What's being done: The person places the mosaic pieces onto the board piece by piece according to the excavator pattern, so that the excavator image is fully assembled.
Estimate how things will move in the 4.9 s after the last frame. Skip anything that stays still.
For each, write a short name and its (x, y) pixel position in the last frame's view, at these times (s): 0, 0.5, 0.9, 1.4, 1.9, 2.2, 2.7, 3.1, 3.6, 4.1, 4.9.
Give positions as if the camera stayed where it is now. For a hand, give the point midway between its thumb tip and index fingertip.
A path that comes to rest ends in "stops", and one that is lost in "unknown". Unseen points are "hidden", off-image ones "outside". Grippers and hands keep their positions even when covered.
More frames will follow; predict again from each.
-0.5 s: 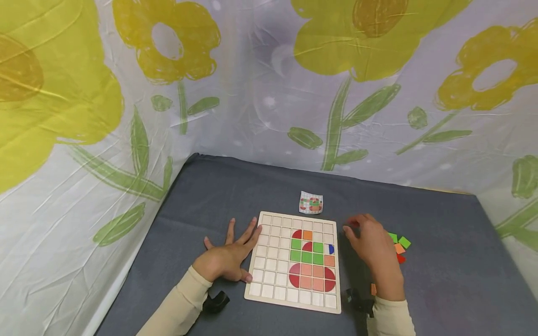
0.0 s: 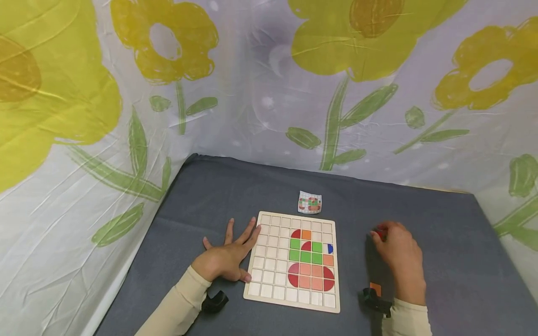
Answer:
red quarter-circle tile: hidden (377, 233) (372, 233) (364, 236) (343, 231) (330, 230) (321, 232) (317, 234) stops
right hand: (365, 231) (370, 235) (363, 234) (355, 236) (334, 233) (321, 232) (312, 233) (309, 236) (308, 237) (306, 237) (314, 232)

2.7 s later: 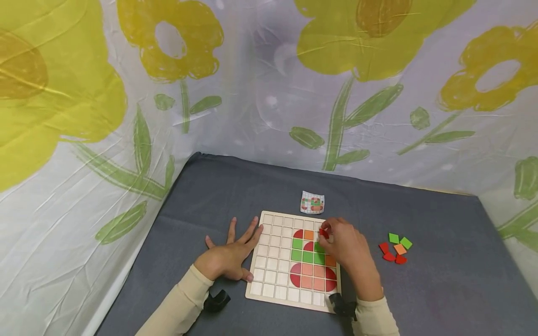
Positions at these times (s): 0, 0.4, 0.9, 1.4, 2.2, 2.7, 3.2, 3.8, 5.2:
orange square tile: (378, 291) (378, 291) (378, 291) (378, 291) (378, 291) (378, 291) (378, 291) (378, 291) (320, 247)
right hand: (314, 234) (311, 236) (310, 237) (309, 238) (316, 232) (337, 245) (363, 270) (362, 286) (309, 249)

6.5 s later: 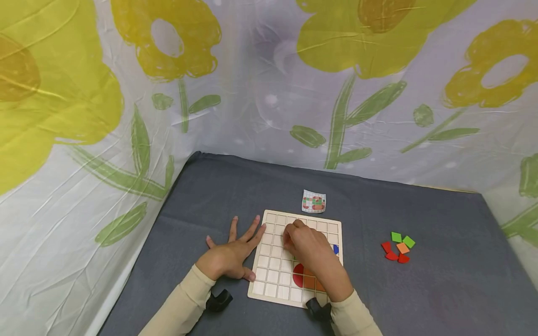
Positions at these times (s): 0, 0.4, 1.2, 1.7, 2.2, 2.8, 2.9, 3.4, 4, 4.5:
right hand: (281, 242) (281, 240) (281, 241) (281, 242) (299, 235) (356, 226) (364, 226) (391, 234) (385, 235) (375, 232)

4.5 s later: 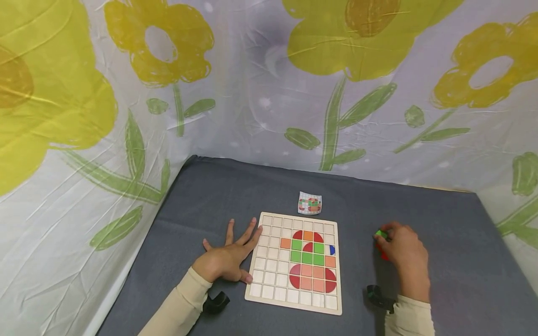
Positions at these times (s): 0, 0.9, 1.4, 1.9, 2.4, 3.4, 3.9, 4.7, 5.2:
green square tile: (381, 234) (348, 224) (318, 222) (283, 233) (275, 239) stops
right hand: (370, 232) (338, 222) (308, 222) (277, 234) (268, 239) (267, 239) (267, 240) (272, 236) (287, 233)

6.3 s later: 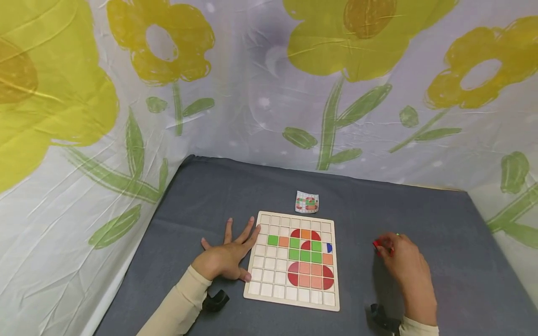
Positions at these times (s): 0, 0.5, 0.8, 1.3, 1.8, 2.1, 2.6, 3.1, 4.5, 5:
red quarter-circle tile: (377, 244) (376, 244) (372, 247) (368, 247) (367, 250) (365, 251) (347, 238) (314, 229) (261, 239) (261, 240)
right hand: (369, 244) (368, 244) (368, 245) (361, 249) (358, 250) (358, 252) (343, 238) (310, 230) (258, 236) (258, 236)

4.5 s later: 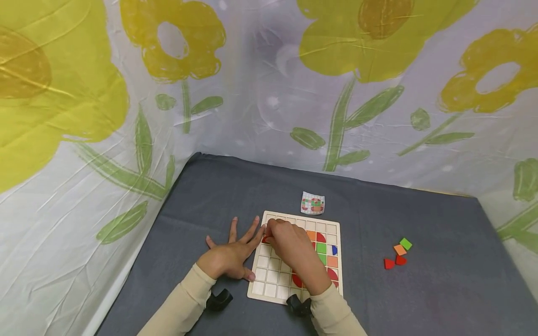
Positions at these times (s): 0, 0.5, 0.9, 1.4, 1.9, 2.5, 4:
right hand: (263, 236) (263, 236) (262, 238) (262, 239) (263, 238) (291, 229) (395, 240)

